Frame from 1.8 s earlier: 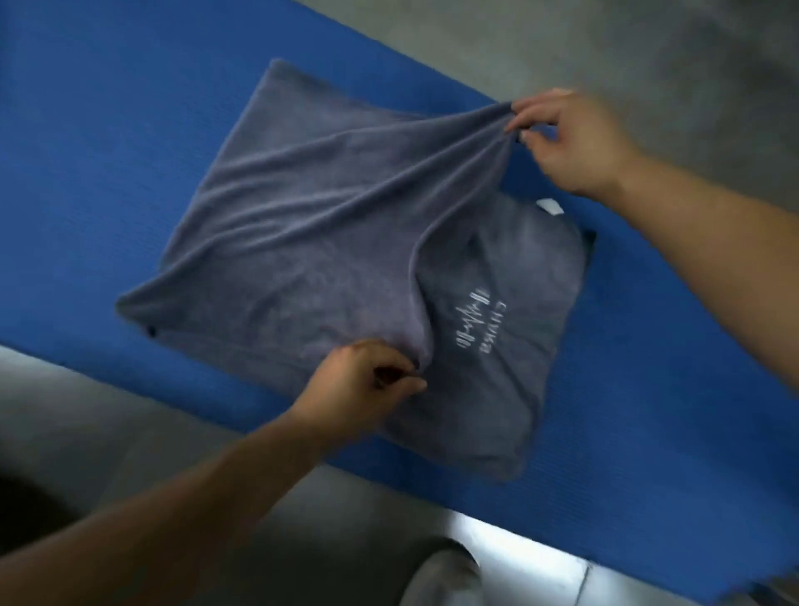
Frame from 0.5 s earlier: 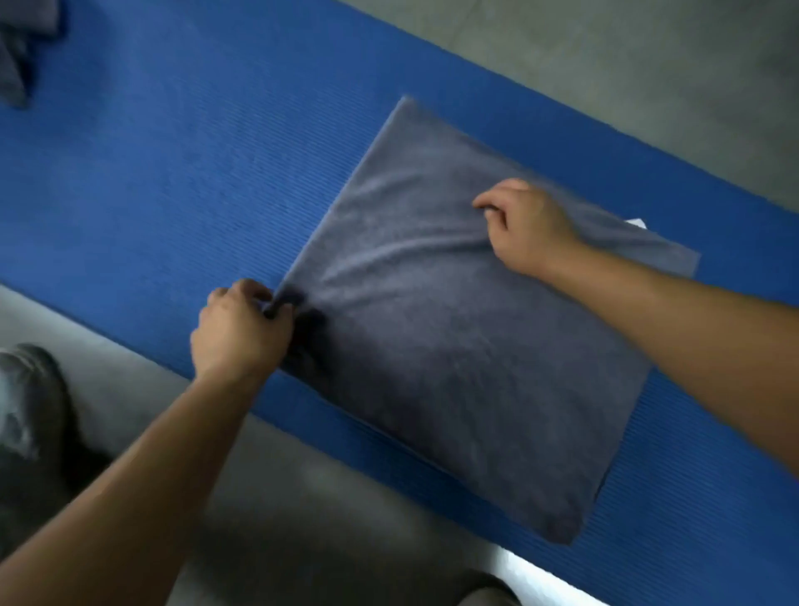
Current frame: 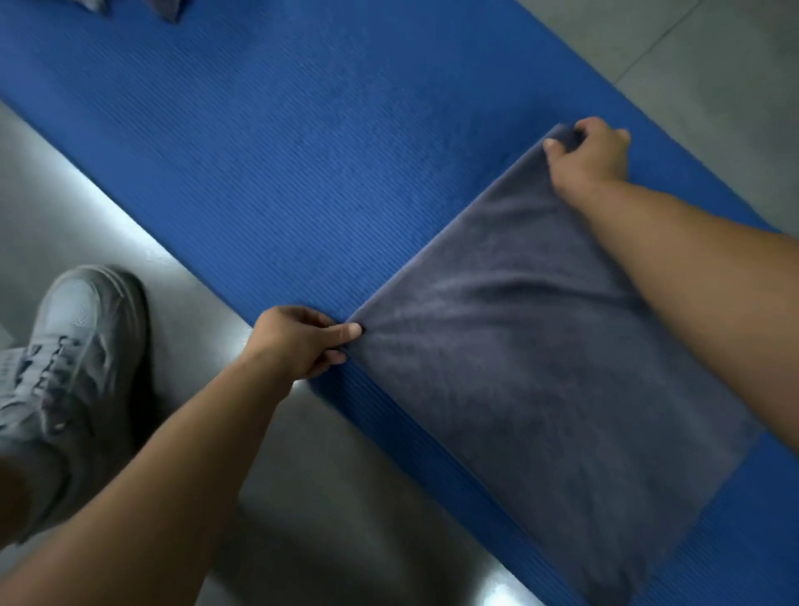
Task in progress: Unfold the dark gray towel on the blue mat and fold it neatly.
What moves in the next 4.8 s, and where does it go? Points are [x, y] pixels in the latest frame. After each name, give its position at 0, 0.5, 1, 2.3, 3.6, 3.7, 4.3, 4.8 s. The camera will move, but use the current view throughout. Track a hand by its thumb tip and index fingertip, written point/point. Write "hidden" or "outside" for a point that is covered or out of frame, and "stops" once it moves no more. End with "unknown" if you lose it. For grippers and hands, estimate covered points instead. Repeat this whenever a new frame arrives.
dark gray towel with white logo: [549, 362] [535, 332] [526, 317] [540, 291] [535, 309] [536, 308] [436, 198] [470, 213]
left hand: [360, 330]/[336, 336] [306, 303]/[323, 307] [308, 292]/[297, 313] [511, 470]/[500, 457] [404, 328]/[394, 331] [398, 328]/[392, 324] [320, 248]/[314, 250] [424, 336]/[412, 325]
right hand: [555, 137]/[577, 129] [570, 90]/[574, 103] [543, 67]/[555, 62] [706, 238]/[688, 210] [567, 179]/[567, 164] [571, 171]/[574, 164] [517, 50]/[515, 54] [583, 160]/[568, 157]

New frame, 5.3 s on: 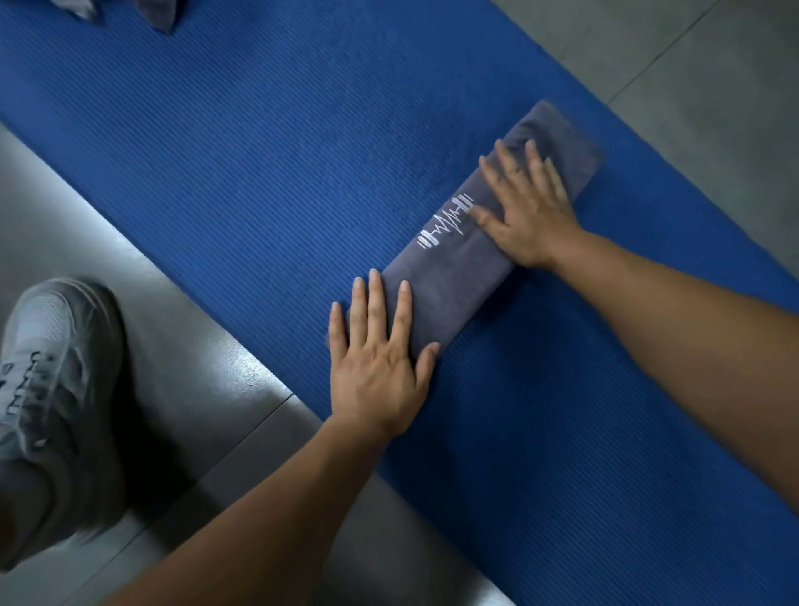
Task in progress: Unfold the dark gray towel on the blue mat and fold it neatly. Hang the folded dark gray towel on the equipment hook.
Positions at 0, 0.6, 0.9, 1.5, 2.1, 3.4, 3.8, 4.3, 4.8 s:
left hand: [431, 341]/[396, 286] [438, 336]/[398, 280] [441, 238]/[421, 213] [515, 211]/[487, 201] unknown
right hand: [474, 207]/[490, 157] [493, 208]/[510, 176] [480, 271]/[492, 225] [553, 252]/[533, 267] unknown

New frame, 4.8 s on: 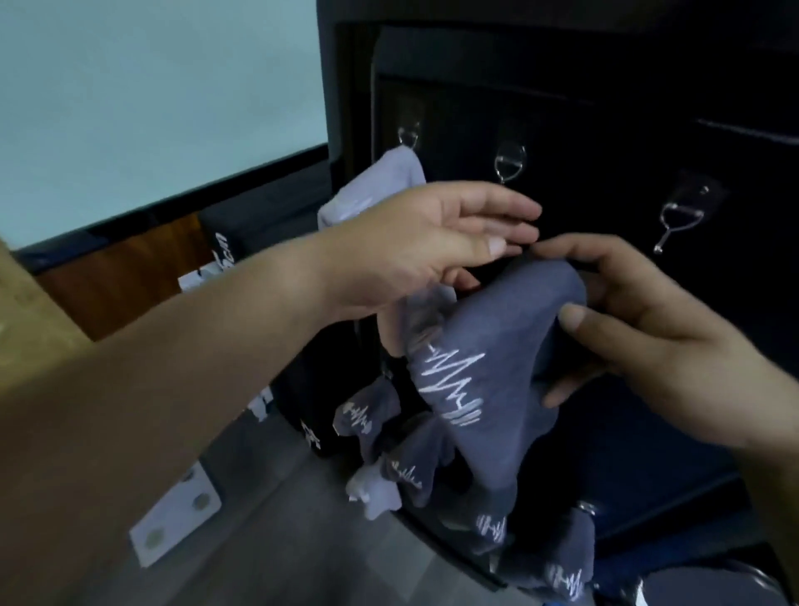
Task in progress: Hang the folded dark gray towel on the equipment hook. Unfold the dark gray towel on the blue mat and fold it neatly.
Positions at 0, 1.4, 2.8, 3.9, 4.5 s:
dark gray towel with white logo: [493, 356] [496, 288] [483, 279] hidden hidden
left hand: [492, 251]/[529, 218] [479, 193]/[485, 193] [426, 428]/[422, 421] unknown
right hand: [574, 309]/[543, 250] [503, 231]/[491, 210] [497, 510]/[506, 476] unknown

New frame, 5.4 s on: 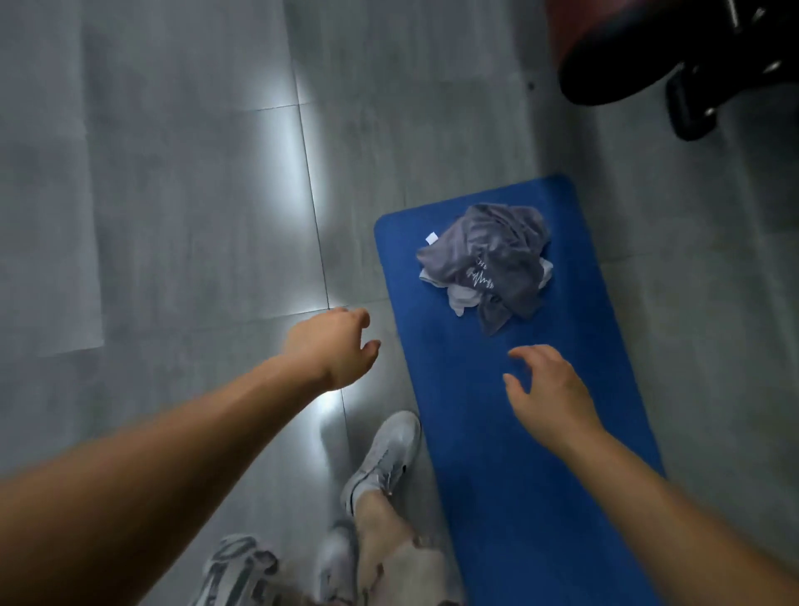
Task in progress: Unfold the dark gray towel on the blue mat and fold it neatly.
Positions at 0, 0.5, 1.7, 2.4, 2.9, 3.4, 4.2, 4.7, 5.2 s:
dark gray towel with white logo: [489, 256] [489, 250] [611, 436] outside outside outside outside outside [574, 547]
left hand: [378, 336]/[365, 320] [435, 278]/[435, 262] [673, 476]/[619, 465] outside [554, 568]/[547, 547] [542, 559]/[537, 571] outside/[588, 573] [542, 590]/[547, 580] [488, 478]/[493, 479]
right hand: [506, 376]/[511, 355] [481, 288]/[494, 274] [747, 551]/[702, 522] outside outside [559, 547]/[565, 546] [663, 589]/[661, 599] [684, 585]/[680, 597] [661, 484]/[662, 487]

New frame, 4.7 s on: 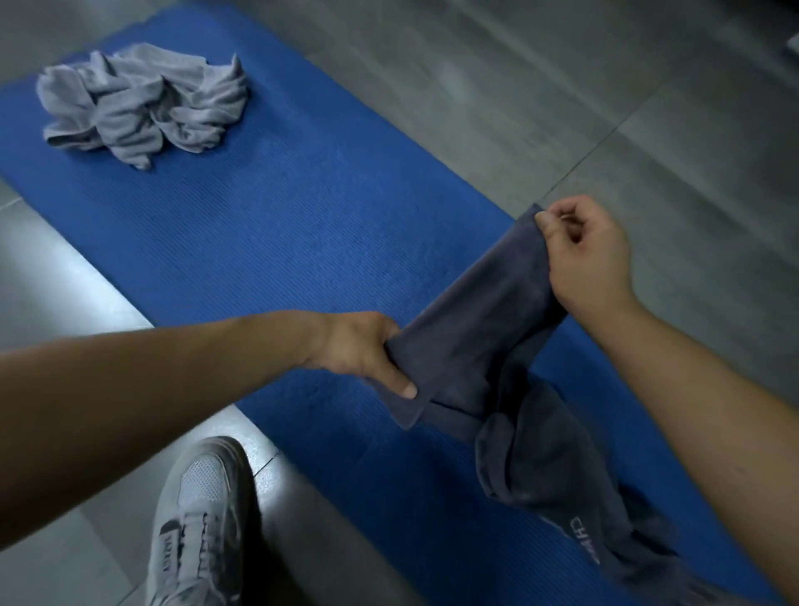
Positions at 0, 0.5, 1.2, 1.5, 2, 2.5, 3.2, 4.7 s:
dark gray towel with white logo: [518, 400] [458, 354] [370, 327] [365, 323] [407, 342] [459, 345] [508, 354] [596, 477]
left hand: [408, 397]/[412, 382] [288, 332]/[288, 324] [289, 278]/[290, 270] [367, 323]/[362, 332] [459, 320]/[460, 310] [554, 319]/[557, 310] [626, 357]/[619, 352] [767, 433]/[758, 430]
right hand: [542, 210]/[545, 222] [475, 177]/[477, 176] [380, 212]/[386, 207] [376, 308]/[374, 317] [475, 318]/[477, 325] [556, 338]/[559, 332] [651, 461]/[671, 488] outside

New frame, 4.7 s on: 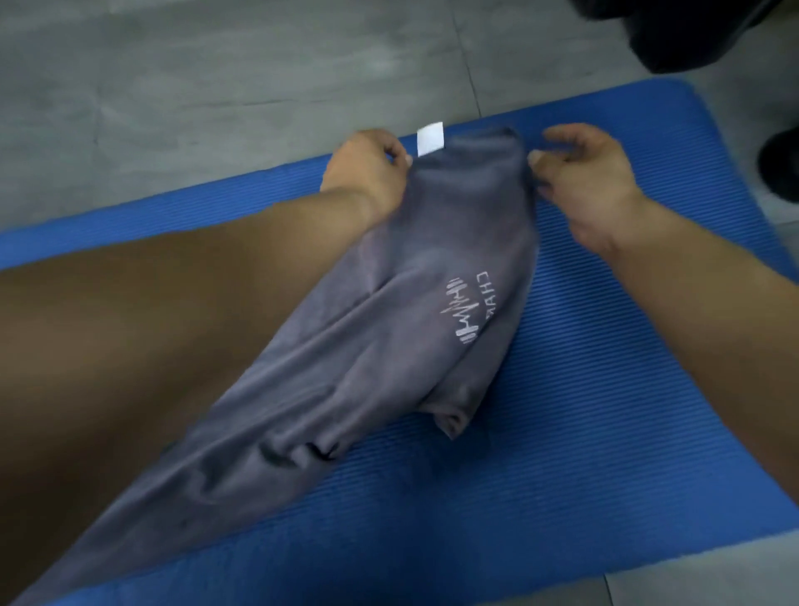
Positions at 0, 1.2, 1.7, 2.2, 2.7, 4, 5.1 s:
dark gray towel with white logo: [350, 356] [283, 356] [284, 358] [310, 364] [292, 373] [323, 361] [44, 461]
left hand: [407, 157]/[406, 161] [425, 352]/[402, 307] [435, 369]/[410, 325] [430, 378]/[404, 326] [395, 359]/[380, 318] [305, 200]/[298, 187] outside
right hand: [527, 152]/[541, 135] [550, 306]/[563, 320] [585, 348]/[570, 345] [591, 413]/[625, 426] [544, 377]/[550, 383] [467, 173]/[476, 156] outside

